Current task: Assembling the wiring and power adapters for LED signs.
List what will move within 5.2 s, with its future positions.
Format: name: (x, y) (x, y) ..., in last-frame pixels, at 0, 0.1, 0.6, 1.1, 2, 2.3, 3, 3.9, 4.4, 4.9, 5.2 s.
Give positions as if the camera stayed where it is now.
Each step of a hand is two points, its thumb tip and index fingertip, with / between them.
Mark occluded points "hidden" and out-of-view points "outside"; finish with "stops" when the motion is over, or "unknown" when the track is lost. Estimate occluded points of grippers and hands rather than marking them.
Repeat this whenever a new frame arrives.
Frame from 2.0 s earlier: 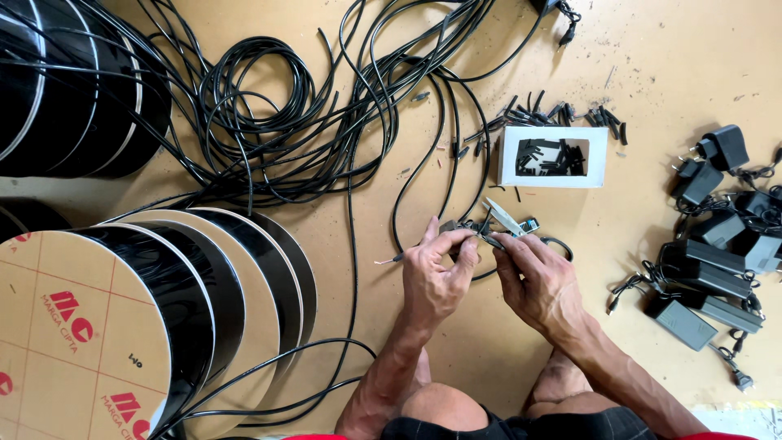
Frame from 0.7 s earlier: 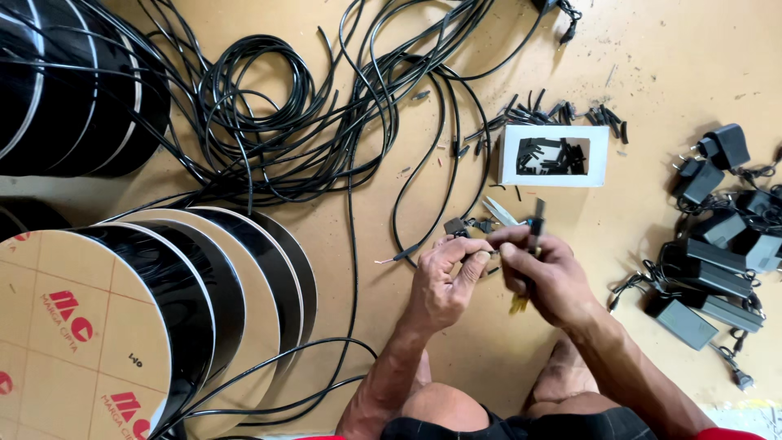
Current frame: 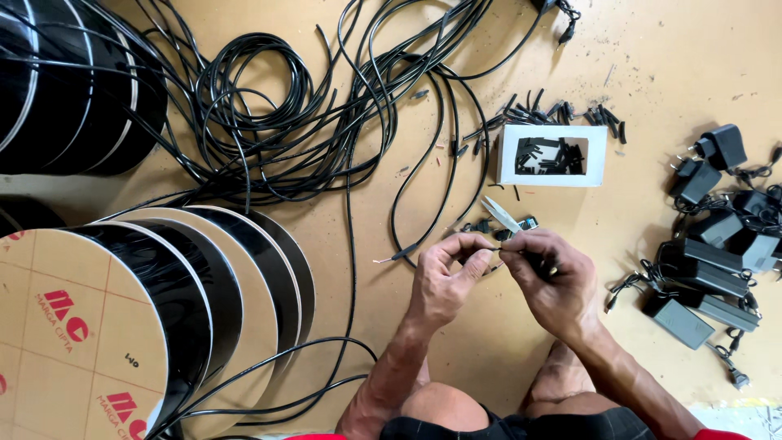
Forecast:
yellow utility knife: (546, 263) (550, 261) (554, 261) (531, 269) (497, 249) (496, 248) (502, 252) (540, 269) (544, 262) (542, 283) (531, 286)
small black power adapter with cord: (464, 235) (465, 235) (459, 225) (458, 231) (451, 225) (457, 231) (453, 230) (454, 235) (453, 229) (453, 233) (451, 238)
left hand: (489, 253)/(495, 248) (488, 253)/(491, 247) (492, 252)/(495, 250) (482, 246)/(484, 241) (484, 243)/(482, 239) (482, 243)/(481, 239) (477, 245)/(480, 243) (488, 250)/(492, 252) (492, 256)/(494, 253) (498, 264)/(500, 262) (499, 266)/(501, 264)
right hand: (506, 252)/(507, 245) (504, 253)/(505, 246) (504, 254)/(506, 245) (524, 268)/(520, 243) (501, 252)/(492, 230) (501, 251)/(491, 228) (503, 254)/(493, 235) (514, 256)/(503, 238) (505, 246)/(497, 243) (504, 256)/(498, 255) (509, 260)/(508, 261)

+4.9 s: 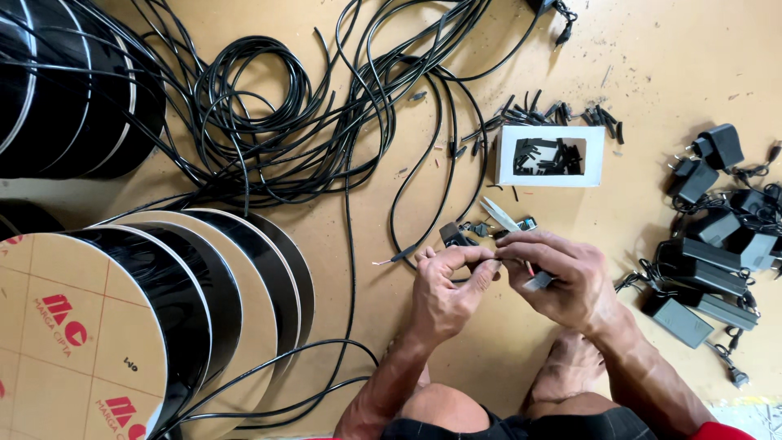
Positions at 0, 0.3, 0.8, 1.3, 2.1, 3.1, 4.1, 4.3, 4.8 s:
yellow utility knife: (539, 280) (528, 286) (593, 227) (551, 227) (558, 235) stops
small black power adapter with cord: (451, 233) (449, 239) (447, 241) (444, 240) (436, 231) (438, 234) (439, 243) (441, 243) (432, 240)
left hand: (496, 264)/(498, 262) (497, 266)/(499, 264) (470, 263)/(477, 264) (462, 254)/(471, 261) (471, 252)/(471, 250) (476, 258)/(479, 260) (495, 265)/(502, 268) (489, 266)/(495, 267) (471, 264)/(473, 263)
right hand: (503, 256)/(496, 254) (507, 259)/(506, 260) (561, 222)/(564, 211) (542, 235)/(545, 225) (478, 249)/(474, 239) (487, 253)/(485, 260) (510, 259)/(502, 266) (538, 251)/(535, 257) (507, 252)/(501, 250)

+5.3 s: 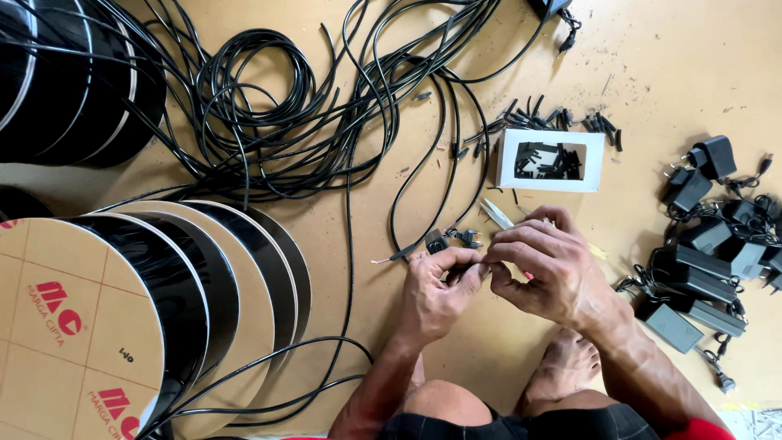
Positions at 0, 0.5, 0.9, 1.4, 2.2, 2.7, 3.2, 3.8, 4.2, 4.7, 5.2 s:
small black power adapter with cord: (436, 242) (441, 243) (435, 251) (435, 239) (448, 251) (474, 251) (478, 263) (471, 295) (470, 276) (489, 258) (487, 253)
black cable with stripped end: (451, 181) (451, 181) (451, 181) (451, 181) (451, 181) (450, 183) (453, 185) (453, 192) (470, 185) (460, 174) (467, 176)
left hand: (487, 268)/(490, 267) (496, 273)/(502, 270) (472, 273)/(478, 273) (447, 251)/(451, 247) (398, 257)/(403, 246) (391, 269)/(387, 258) (420, 276)/(416, 275) (459, 307)/(422, 284) (460, 269)/(455, 247) (448, 239)/(456, 239) (471, 242)/(467, 232)
right hand: (492, 258)/(491, 263) (504, 264)/(500, 269) (576, 221)/(574, 214) (453, 269)/(443, 236) (464, 253)/(458, 243) (487, 259)/(486, 247) (471, 275)/(466, 266) (465, 315)/(460, 307) (466, 291)/(463, 281) (483, 264)/(479, 250) (475, 257)/(472, 245)

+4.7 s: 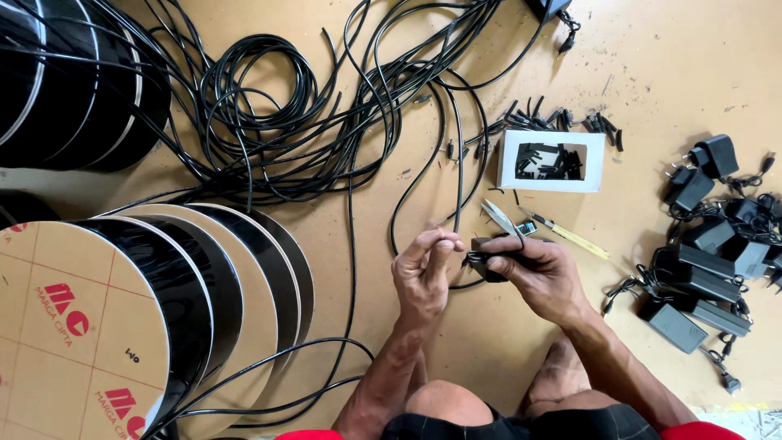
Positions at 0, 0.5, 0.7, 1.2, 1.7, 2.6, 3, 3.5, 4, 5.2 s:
small black power adapter with cord: (491, 260) (489, 255) (487, 249) (488, 238) (488, 256) (475, 245) (470, 231) (472, 234) (473, 234) (463, 235)
black cable with stripped end: (461, 177) (468, 179) (468, 178) (467, 177) (472, 177) (477, 174) (470, 173) (472, 172) (472, 173) (465, 173)
left hand: (450, 241)/(457, 241) (472, 244)/(468, 234) (478, 245)/(472, 235) (482, 250)/(473, 241) (485, 247)/(478, 239) (496, 257)/(493, 232) (490, 247)/(485, 236) (492, 254)/(490, 241) (500, 259)/(494, 252) (486, 250)/(485, 249)
right hand: (485, 266)/(481, 252) (476, 259)/(474, 248) (479, 260)/(475, 252) (481, 257)/(477, 250) (487, 253)/(485, 245) (496, 250)/(495, 242) (498, 250)/(497, 239) (503, 254)/(503, 240) (501, 253)/(506, 247) (504, 244)/(500, 238)

